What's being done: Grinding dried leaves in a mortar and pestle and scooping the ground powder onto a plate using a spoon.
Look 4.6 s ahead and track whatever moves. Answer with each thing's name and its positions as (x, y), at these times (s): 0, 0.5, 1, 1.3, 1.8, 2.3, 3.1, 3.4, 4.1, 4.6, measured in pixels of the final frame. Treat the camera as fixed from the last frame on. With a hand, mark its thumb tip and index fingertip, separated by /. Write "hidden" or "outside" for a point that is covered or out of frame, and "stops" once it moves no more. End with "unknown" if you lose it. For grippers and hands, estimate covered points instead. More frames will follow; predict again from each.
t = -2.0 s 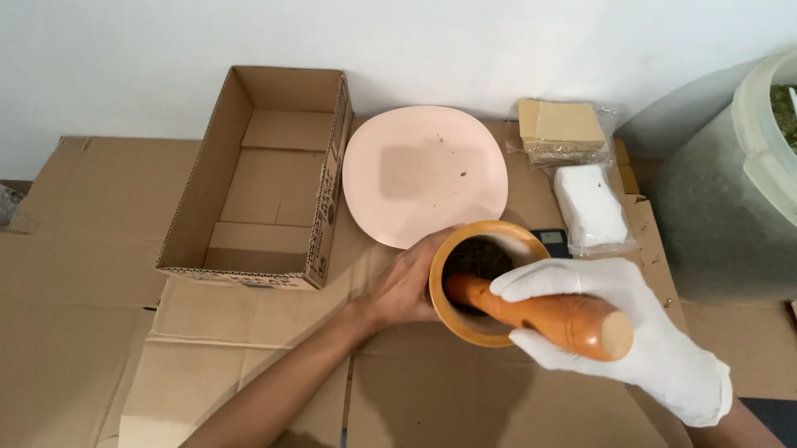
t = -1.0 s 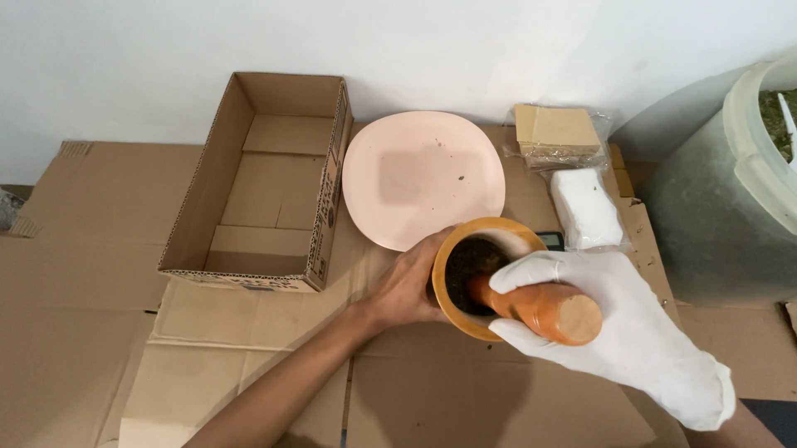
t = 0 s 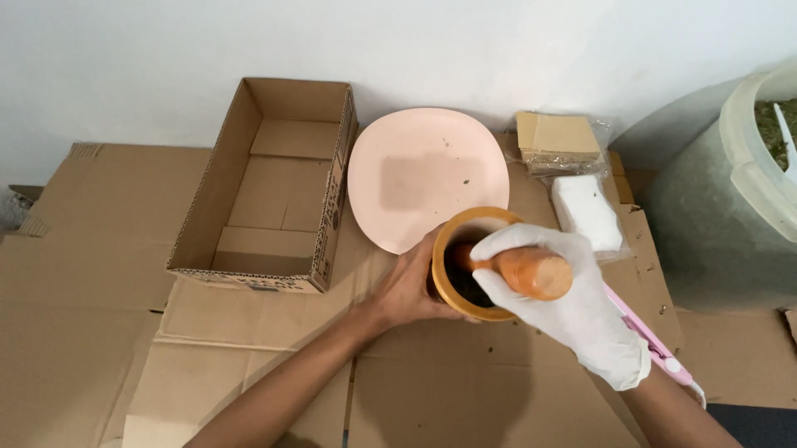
orange wooden pestle: (511, 265) (508, 226) (511, 239) (484, 250) (476, 244) (492, 250) (500, 249) (508, 234) (527, 256) (537, 236)
right hand: (477, 274)/(475, 259) (467, 210)/(484, 204) (473, 220)/(486, 240) (443, 238)/(459, 255) (421, 226)/(437, 243) (460, 240)/(473, 249) (464, 223)/(476, 230) (474, 209)/(492, 234) (479, 255)/(494, 262) (512, 199)/(521, 201)

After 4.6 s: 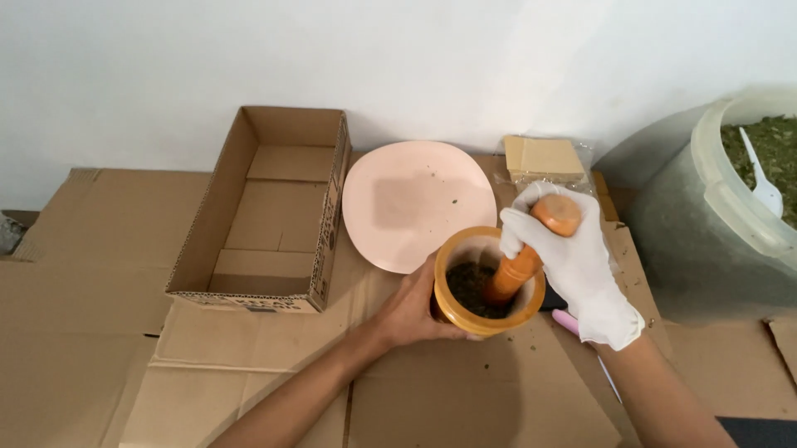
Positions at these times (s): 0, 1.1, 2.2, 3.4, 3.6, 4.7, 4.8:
orange wooden pestle: (526, 256) (502, 262) (493, 242) (492, 260) (503, 272) (499, 248) (499, 260)
right hand: (501, 222)/(510, 224) (464, 242)/(481, 243) (457, 223)/(466, 216) (454, 257)/(468, 257) (470, 300)/(484, 290) (461, 235)/(474, 237) (457, 283)/(472, 270)

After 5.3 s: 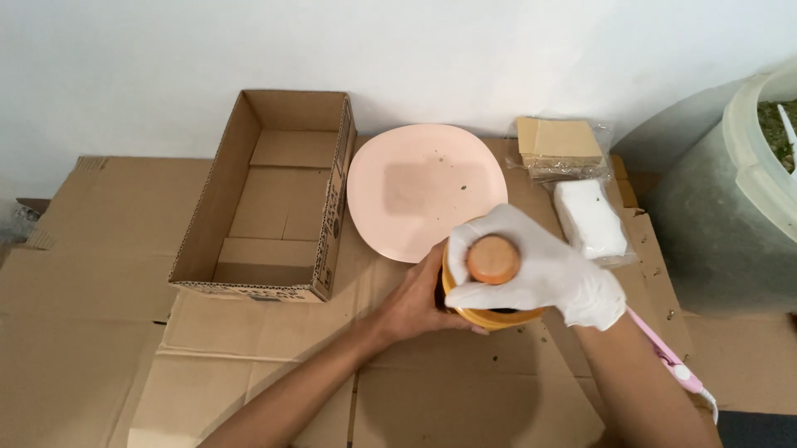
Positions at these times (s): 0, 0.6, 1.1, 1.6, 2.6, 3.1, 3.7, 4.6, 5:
orange wooden pestle: (493, 270) (497, 240) (505, 244) (482, 265) (516, 232) (493, 259) (511, 240) (497, 233) (489, 241)
right hand: (450, 303)/(465, 290) (455, 254)/(467, 244) (462, 259)/(476, 246) (439, 280)/(454, 273) (474, 217)/(486, 217) (455, 273)/(467, 265) (464, 244)/(481, 228) (454, 225)/(468, 218) (444, 246)/(460, 241)

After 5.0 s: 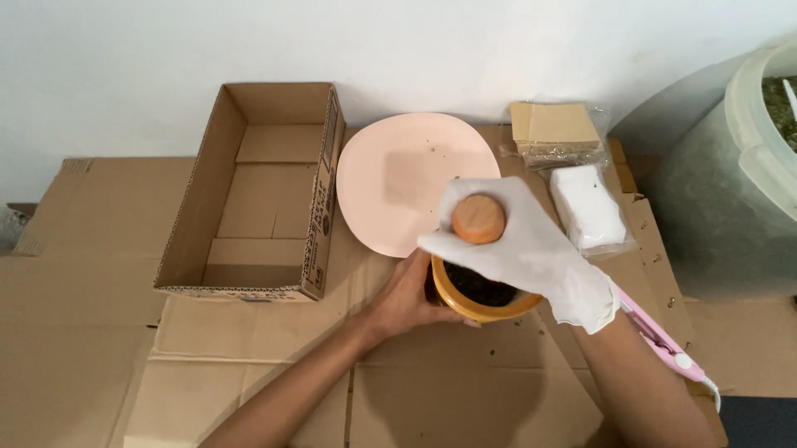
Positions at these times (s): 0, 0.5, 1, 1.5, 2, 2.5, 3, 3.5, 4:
orange wooden pestle: (477, 236) (483, 245) (487, 252) (492, 265) (493, 255) (481, 262) (501, 242) (510, 279) (506, 257)
left hand: (470, 321)/(453, 230) (473, 322)/(457, 230) (471, 322)/(453, 223) (472, 334)/(459, 230) stops
right hand: (430, 243)/(446, 238) (432, 244)/(450, 244) (441, 267)/(451, 257) (447, 288)/(461, 273) (445, 276)/(458, 252) (433, 281)/(443, 262) (457, 243)/(481, 224) (482, 273)/(501, 262) (463, 256)/(482, 263)

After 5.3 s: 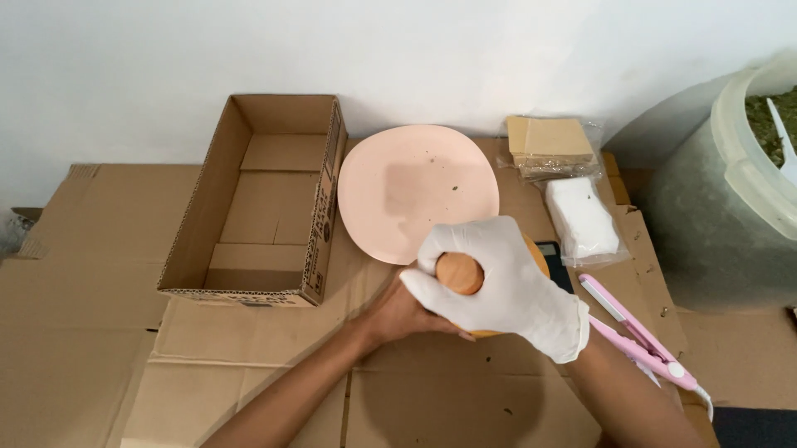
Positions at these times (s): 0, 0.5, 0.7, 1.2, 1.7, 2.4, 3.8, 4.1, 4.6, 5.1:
orange wooden pestle: (464, 279) (474, 281) (481, 280) (481, 284) (478, 255) (510, 252) (500, 261) (495, 252) (509, 254) (508, 253)
left hand: (474, 338)/(463, 245) (466, 339)/(455, 247) (471, 340)/(460, 233) (471, 340)/(458, 233) (473, 337)/(459, 240) (472, 330)/(455, 231) (466, 324)/(446, 228) (463, 327)/(448, 227) (463, 325)/(450, 229) (466, 327)/(453, 232)
right hand: (418, 270)/(439, 284) (421, 271)/(447, 285) (426, 288)/(454, 284) (426, 282)/(450, 293) (430, 224)/(444, 241) (468, 235)/(479, 242) (450, 275)/(475, 282) (431, 276)/(455, 278) (441, 297)/(468, 289) (416, 318)/(437, 305)

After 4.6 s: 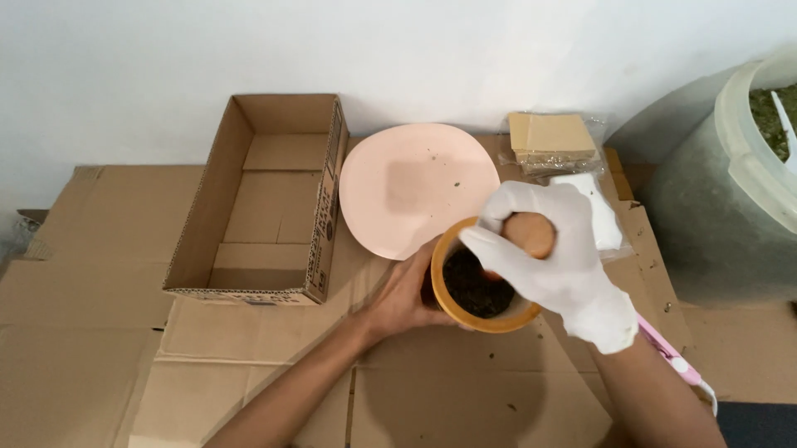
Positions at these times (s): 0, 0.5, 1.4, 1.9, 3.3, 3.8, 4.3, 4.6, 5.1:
orange wooden pestle: (512, 253) (510, 251) (513, 268) (493, 269) (523, 269) (486, 289) (488, 256) (499, 249) (495, 253)
left hand: (466, 323)/(453, 228) (470, 325)/(455, 231) (466, 326)/(453, 230) (464, 322)/(451, 236) (468, 327)/(454, 236) (454, 308)/(455, 244) (474, 329)/(455, 227) stops
right hand: (444, 296)/(471, 288) (420, 317)/(440, 304) (467, 291)/(482, 279) (462, 280)/(480, 285) (500, 275)/(518, 296) (427, 320)/(455, 314) (433, 264)/(453, 264) (457, 222)/(468, 234) (433, 233)/(454, 237)

